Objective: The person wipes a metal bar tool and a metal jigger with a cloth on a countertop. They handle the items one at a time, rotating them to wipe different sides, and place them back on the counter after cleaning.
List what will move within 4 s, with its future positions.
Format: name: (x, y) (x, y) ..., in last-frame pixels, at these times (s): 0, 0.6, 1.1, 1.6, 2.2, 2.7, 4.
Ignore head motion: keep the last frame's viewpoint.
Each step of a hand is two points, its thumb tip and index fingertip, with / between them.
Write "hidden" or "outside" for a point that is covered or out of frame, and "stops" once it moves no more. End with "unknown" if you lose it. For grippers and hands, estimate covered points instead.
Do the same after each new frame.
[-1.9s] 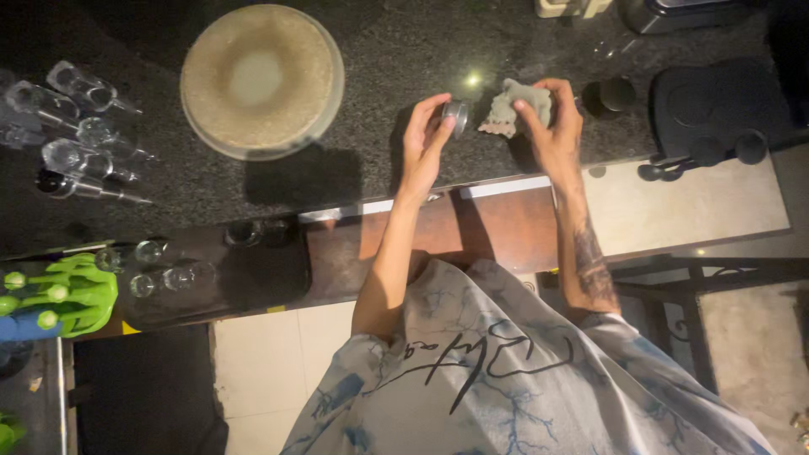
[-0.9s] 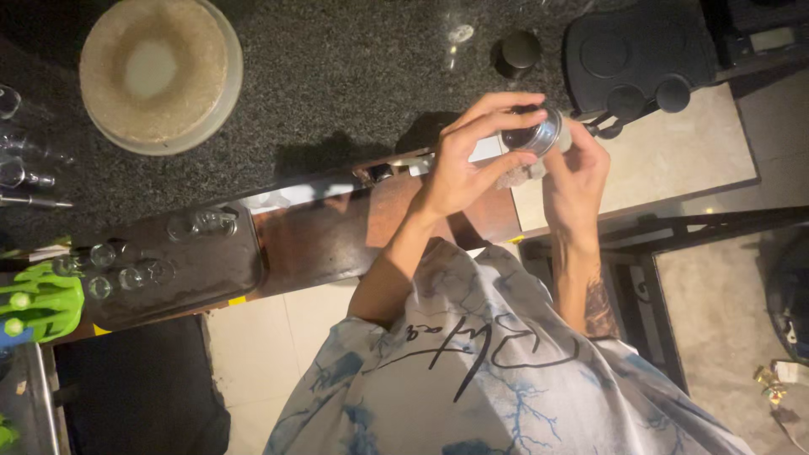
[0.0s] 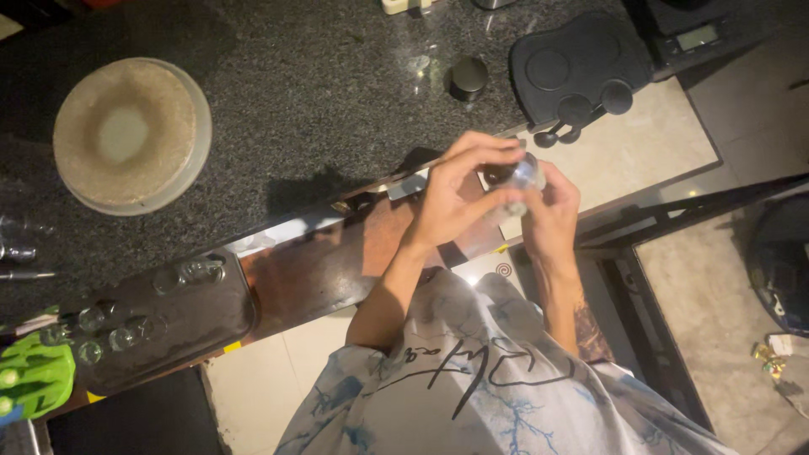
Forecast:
grey cloth: (526, 195) (541, 183) (538, 181) (526, 188) (535, 188) (521, 202) (512, 209)
left hand: (518, 197)/(520, 158) (523, 186)/(522, 136) (519, 195)/(517, 155) (517, 192)/(509, 145) (516, 209)/(526, 165) (512, 207)/(516, 164) (508, 205)/(508, 156)
right hand: (513, 184)/(517, 166) (525, 181)/(540, 160) (520, 180)/(532, 158) (521, 184)/(530, 163) (523, 184)/(530, 160) (517, 182)/(520, 162) (513, 179)/(513, 163)

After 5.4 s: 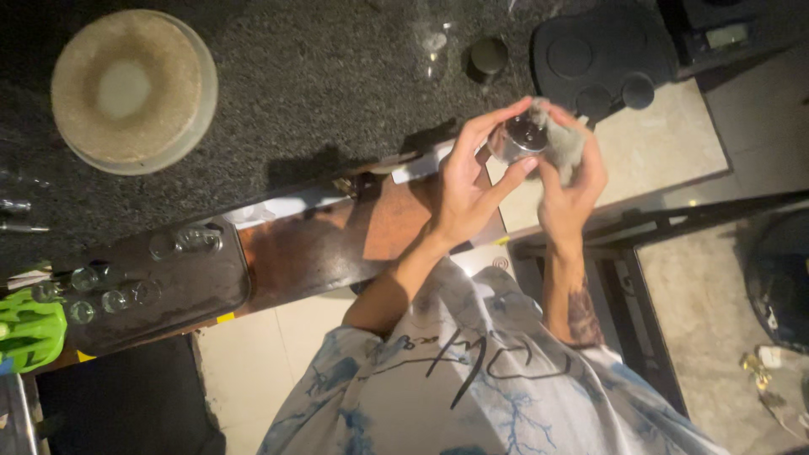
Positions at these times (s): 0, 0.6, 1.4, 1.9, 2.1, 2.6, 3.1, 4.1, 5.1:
small round metal cup: (518, 139) (519, 147) (523, 152) (517, 134) (523, 139) (511, 135) (518, 149) (512, 143) (542, 135)
grey cloth: (560, 144) (551, 136) (548, 147) (556, 136) (560, 134) (541, 148) (546, 132) (499, 116) (502, 129)
left hand: (531, 167)/(513, 109) (530, 174)/(513, 117) (532, 176)/(521, 125) (527, 159)/(513, 103) (532, 168)/(516, 99) (516, 151)/(505, 96) (525, 168)/(520, 113) (532, 170)/(489, 92) (506, 144)/(497, 102)
right hand: (541, 156)/(557, 114) (555, 154)/(558, 113) (564, 158)/(556, 111) (546, 143)/(562, 116) (552, 137)/(567, 108) (550, 152)/(556, 120) (545, 151)/(553, 119) (508, 156)/(537, 108) (517, 156)/(552, 112)

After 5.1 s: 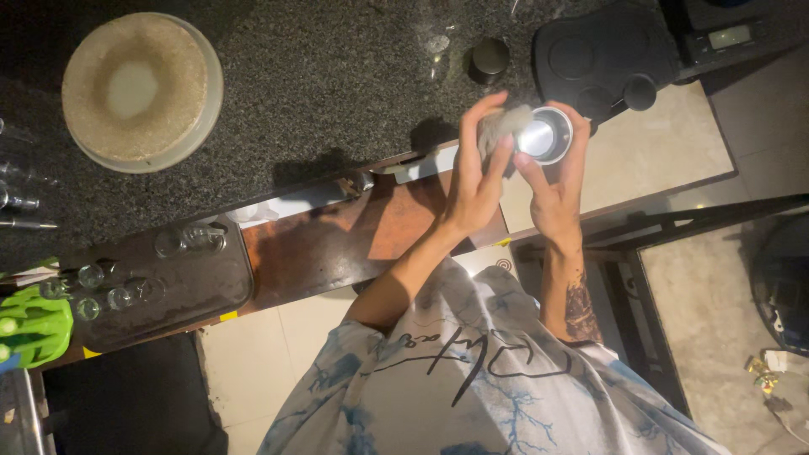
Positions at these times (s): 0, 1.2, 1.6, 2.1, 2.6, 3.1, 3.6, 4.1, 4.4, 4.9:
small round metal cup: (544, 135) (553, 146) (553, 141) (538, 151) (550, 142) (549, 138) (549, 145) (563, 128) (542, 144) (552, 151)
grey cloth: (503, 129) (512, 148) (511, 149) (503, 144) (512, 153) (515, 139) (517, 146) (529, 147) (523, 143) (528, 156)
left hand: (507, 143)/(498, 102) (515, 161)/(516, 134) (505, 165)/(512, 126) (497, 162)/(516, 129) (509, 166)/(521, 139) (511, 156)/(523, 126) (511, 160)/(525, 130) (523, 163)/(535, 134) (517, 158)/(529, 127) (523, 168)/(535, 140)
right hand: (518, 156)/(553, 112) (526, 167)/(571, 122) (516, 168)/(569, 116) (514, 171)/(556, 121) (515, 166)/(557, 118) (518, 161)/(564, 110) (519, 173)/(565, 114) (543, 155)/(577, 109) (528, 162)/(557, 116) (552, 167)/(551, 118)

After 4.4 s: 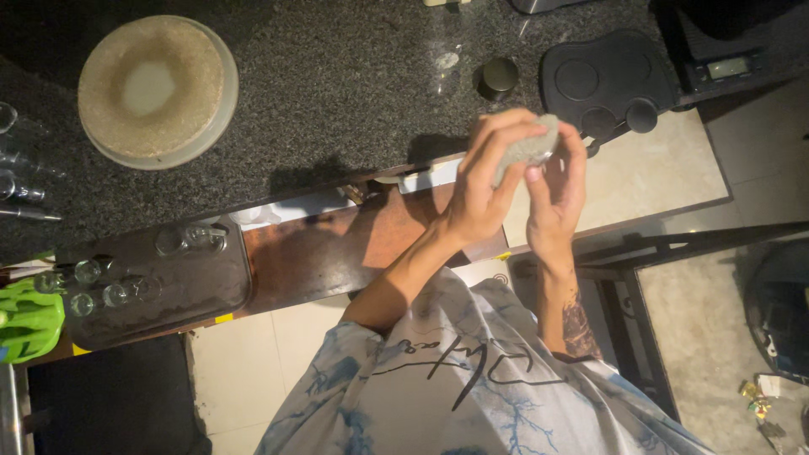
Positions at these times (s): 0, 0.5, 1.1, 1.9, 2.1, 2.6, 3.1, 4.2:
small round metal cup: (546, 150) (556, 158) (562, 173) (563, 169) (564, 172) (565, 172) (539, 171) (551, 166)
grey cloth: (528, 148) (533, 160) (542, 171) (528, 165) (539, 166) (523, 169) (507, 156) (505, 162)
left hand: (522, 163)/(535, 133) (528, 172)/(540, 145) (535, 181)/(552, 154) (538, 172)/(539, 146) (545, 178)/(548, 153) (534, 173)/(534, 147) (515, 161)/(517, 135) (510, 168)/(519, 145)
right hand: (532, 168)/(561, 124) (556, 172)/(555, 126) (571, 177)/(562, 130) (585, 182)/(578, 133) (585, 180)/(572, 130) (591, 188)/(581, 141) (513, 187)/(570, 154) (513, 181)/(576, 146)

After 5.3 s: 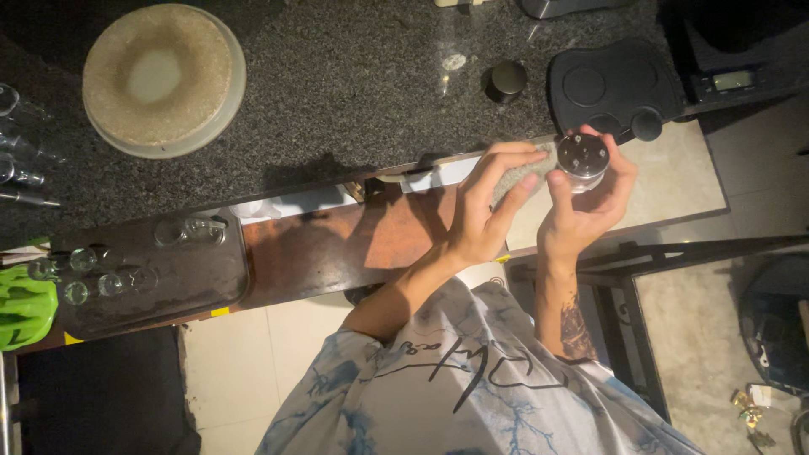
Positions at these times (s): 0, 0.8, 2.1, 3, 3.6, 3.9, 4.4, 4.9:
small round metal cup: (582, 161) (548, 176) (551, 171) (553, 156) (538, 166) (538, 169) (527, 173) (511, 177)
grey cloth: (527, 173) (509, 163) (511, 164) (519, 173) (503, 178) (508, 184) (494, 186) (480, 181)
left hand: (531, 177)/(536, 154) (516, 166)/(523, 149) (521, 168)/(526, 150) (521, 183)/(529, 149) (512, 183)/(512, 161) (514, 191)/(521, 169) (506, 190)/(509, 169) (490, 184)/(495, 157)
right hand: (541, 176)/(596, 146) (521, 189)/(579, 152) (527, 182)/(571, 139) (544, 175)/(565, 139) (527, 193)/(544, 149) (523, 188)/(532, 150) (514, 200)/(531, 157) (500, 205)/(517, 159)

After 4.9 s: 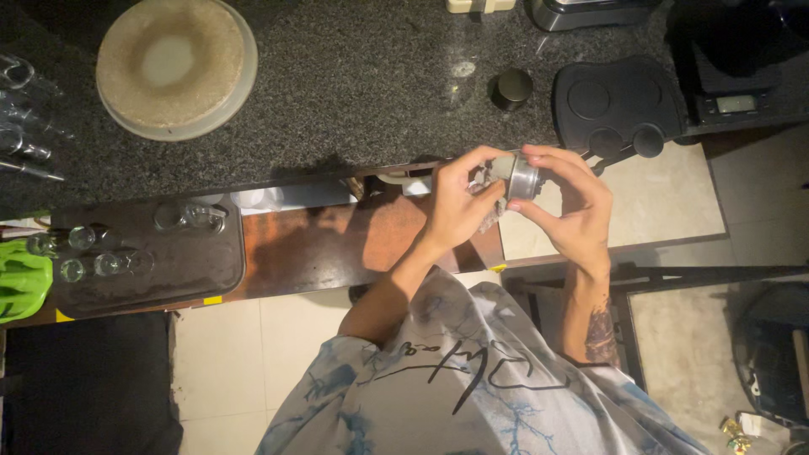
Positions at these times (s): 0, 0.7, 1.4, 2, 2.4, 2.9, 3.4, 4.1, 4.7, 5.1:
small round metal cup: (526, 178) (544, 172) (548, 168) (526, 168) (522, 173) (527, 157) (532, 140) (540, 141) (538, 151) (534, 159)
grey cloth: (494, 181) (509, 187) (518, 182) (495, 176) (491, 183) (498, 168) (499, 144) (499, 155) (502, 168) (498, 169)
left hand: (504, 184)/(511, 158) (517, 192)/(524, 164) (524, 191)/(532, 165) (503, 182)/(509, 156) (499, 189)/(508, 164) (503, 175)/(509, 148) (504, 145)/(510, 119) (504, 160)/(520, 136) (504, 168)/(522, 152) (509, 172)/(523, 150)
right hand: (513, 206)/(533, 160) (529, 188)/(541, 154) (535, 173)/(540, 141) (510, 191)/(524, 150) (507, 191)/(520, 154) (510, 180)/(527, 129) (512, 162)/(537, 113) (513, 163)/(533, 118) (529, 162)/(531, 130) (519, 173)/(531, 130)

